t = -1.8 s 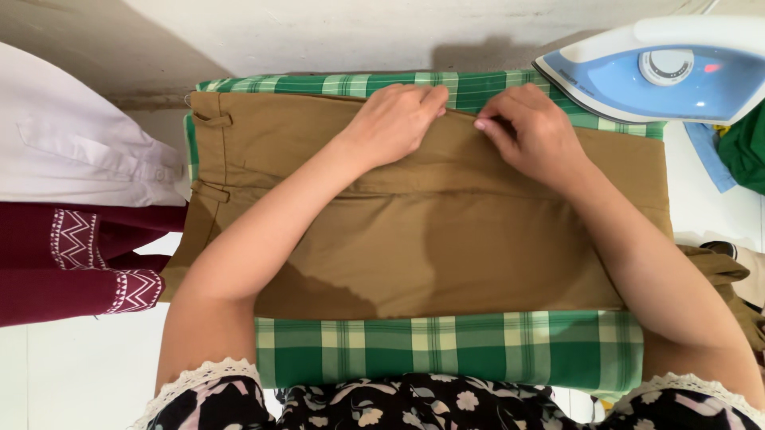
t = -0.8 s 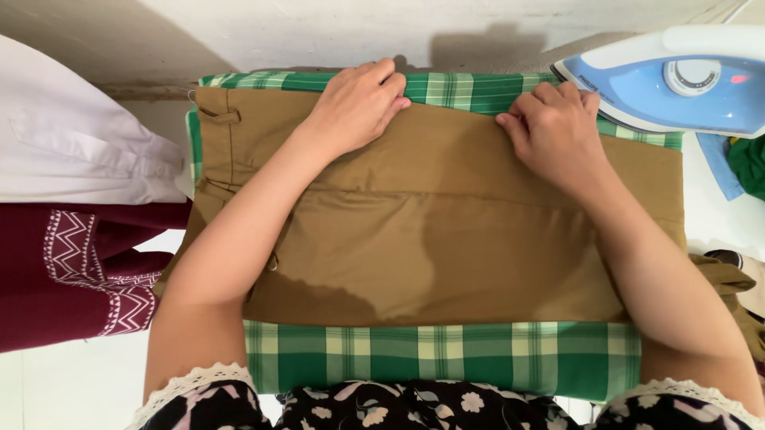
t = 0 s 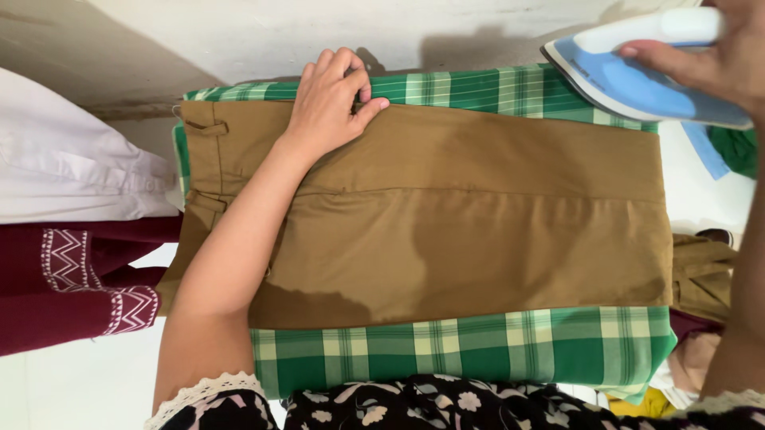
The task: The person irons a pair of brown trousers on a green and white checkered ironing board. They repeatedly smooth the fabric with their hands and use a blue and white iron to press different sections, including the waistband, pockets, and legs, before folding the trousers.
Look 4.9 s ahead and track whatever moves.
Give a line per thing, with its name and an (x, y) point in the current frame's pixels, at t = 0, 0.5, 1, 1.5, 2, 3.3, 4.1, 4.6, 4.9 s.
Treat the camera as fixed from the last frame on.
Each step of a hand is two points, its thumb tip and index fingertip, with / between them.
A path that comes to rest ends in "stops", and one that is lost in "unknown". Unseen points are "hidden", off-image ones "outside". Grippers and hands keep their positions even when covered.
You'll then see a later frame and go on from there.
brown trousers: (424, 209) (428, 209) (418, 207) (407, 210) (383, 201) (415, 201) (395, 203) (414, 205) (409, 207)
blue and white iron: (655, 72) (601, 153) (501, 118) (411, 101) (329, 87) (507, 111) (259, 93) (337, 103) (469, 116)
left hand: (384, 106)/(357, 102) (379, 102)/(355, 99) (368, 100)/(345, 98) (272, 112)/(259, 102) (213, 94)/(191, 95) (194, 80)/(189, 93) (184, 84)/(182, 95) (191, 83)/(187, 93) (192, 85)/(188, 95)
right hand: (639, 62)/(662, 37) (561, 147)/(636, 138) (469, 116)/(538, 93) (388, 108)/(444, 70) (311, 94)/(364, 54) (481, 108)/(542, 90) (236, 95)/(284, 58) (302, 91)/(363, 72) (439, 104)/(499, 90)

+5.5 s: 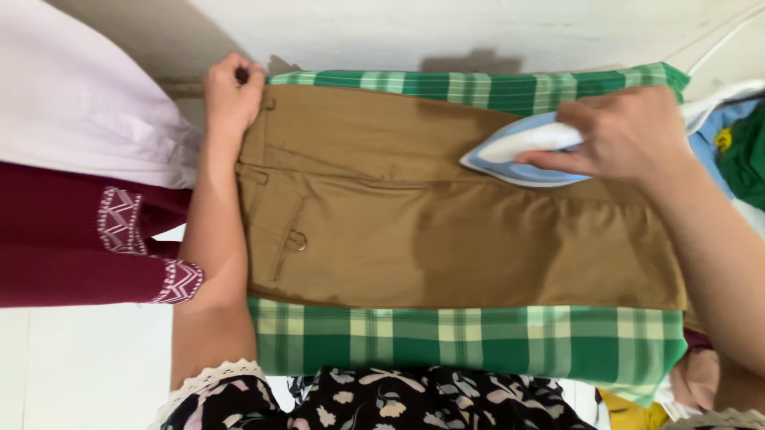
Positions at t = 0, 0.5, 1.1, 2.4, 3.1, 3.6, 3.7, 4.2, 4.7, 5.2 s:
brown trousers: (454, 203) (450, 195) (453, 201) (445, 201) stops
blue and white iron: (552, 148) (376, 103) (407, 109) (441, 158) (395, 146) (349, 140) (349, 143) (463, 168) (416, 173) (441, 184)
left hand: (257, 66)/(250, 76) (257, 68)/(253, 78) (256, 71)/(252, 80) (300, 165)/(290, 121) (270, 152)/(270, 114) (257, 146)/(248, 106) (256, 147)/(246, 107) (257, 160)/(252, 112) stops
right hand: (533, 156)/(576, 129) (338, 98)/(385, 68) (370, 90)/(428, 82) (416, 164)/(464, 137) (365, 144)/(411, 117) (309, 142)/(362, 113) (314, 147)/(365, 115) (439, 175)/(485, 148) (388, 179)/(440, 156) (418, 191)/(466, 166)

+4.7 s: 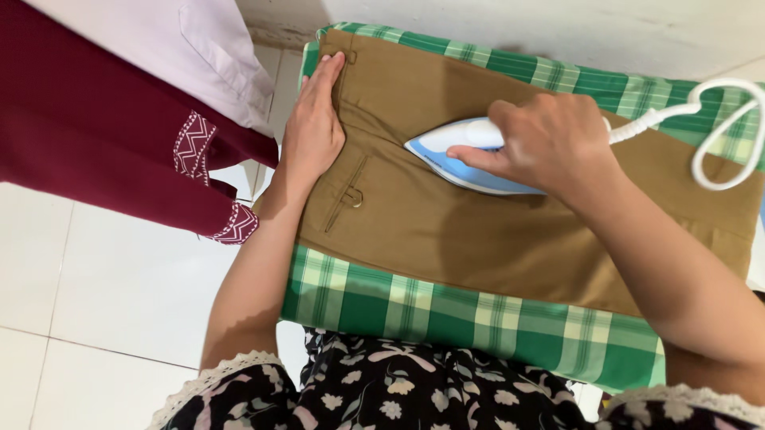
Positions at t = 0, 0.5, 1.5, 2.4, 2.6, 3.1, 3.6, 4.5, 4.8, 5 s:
blue and white iron: (493, 154) (519, 170) (458, 160) (629, 203) (555, 187) (514, 184) (423, 166) (580, 191) (486, 166) (434, 158)
left hand: (324, 109)/(334, 56) (318, 110)/(333, 61) (311, 111)/(328, 65) (304, 110)/(330, 72) (309, 109)/(334, 72) (310, 112)/(331, 66) (313, 113)/(333, 73) (305, 108)/(329, 71) (307, 113)/(327, 73) (306, 115)/(326, 74)
right hand: (462, 155)/(522, 139) (493, 173)/(551, 155) (412, 161)/(469, 145) (613, 211)/(669, 196) (533, 192)/(591, 178) (477, 187)/(538, 182) (383, 158)/(437, 159) (553, 191)/(609, 181) (452, 170)/(511, 157) (393, 159)/(446, 148)

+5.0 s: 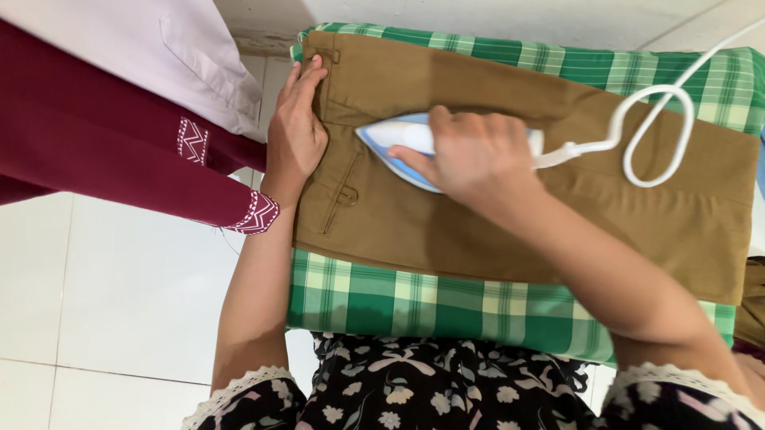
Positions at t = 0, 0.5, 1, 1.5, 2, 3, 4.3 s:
blue and white iron: (436, 148) (516, 183) (576, 186) (730, 239) (743, 181) (717, 249) (602, 255)
left hand: (304, 113)/(321, 71) (301, 112)/(321, 71) (300, 105)/(322, 68) (302, 102)/(328, 64) (297, 98)/(326, 62) (304, 94)/(331, 59) (301, 103)/(326, 63)
right hand: (394, 152)/(448, 137) (478, 176)/(530, 150) (537, 172)/(594, 171) (710, 214)/outside (733, 152)/outside (673, 267)/(734, 258) (580, 264)/(637, 261)

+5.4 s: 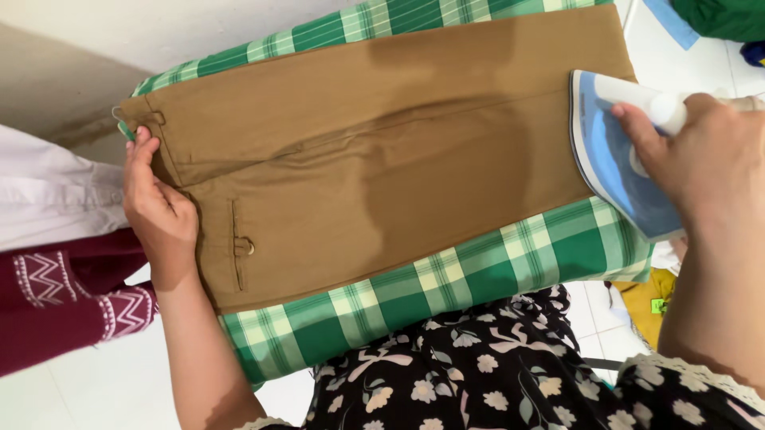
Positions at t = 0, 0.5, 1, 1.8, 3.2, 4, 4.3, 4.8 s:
brown trousers: (388, 149) (404, 151) (405, 152) (353, 165) (367, 165) (402, 173) (423, 170) (433, 166)
blue and white iron: (633, 146) (600, 77) outside outside stops
left hand: (153, 185)/(150, 139) (148, 190)/(143, 143) (167, 173)/(151, 151) (172, 212)/(160, 207) (116, 200)/(98, 170) (287, 116)/(286, 101) (349, 87)/(332, 91) (306, 95)/(284, 103)

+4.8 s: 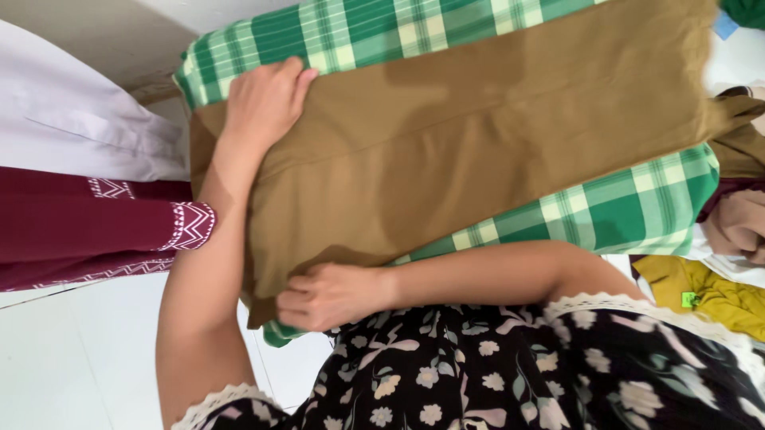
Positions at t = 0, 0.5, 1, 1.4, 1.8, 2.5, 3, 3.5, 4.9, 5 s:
brown trousers: (430, 143) (410, 145) (409, 149) (408, 148) (416, 146) (405, 139) stops
left hand: (313, 72)/(293, 80) (273, 94)/(259, 97) (267, 97)/(253, 103) (253, 98)/(238, 106) (248, 101)/(234, 112) (415, 215)/(411, 170) (432, 223)/(435, 212) (433, 218)/(437, 210) (432, 200)/(397, 130) (432, 199)/(398, 129)
right hand: (305, 316)/(301, 308) (370, 225)/(358, 218) (616, 20)/outside (620, 4)/(623, 4) outside (649, 76)/(674, 76) (672, 108)/(678, 107) (675, 109)/(701, 88) (606, 5)/outside outside

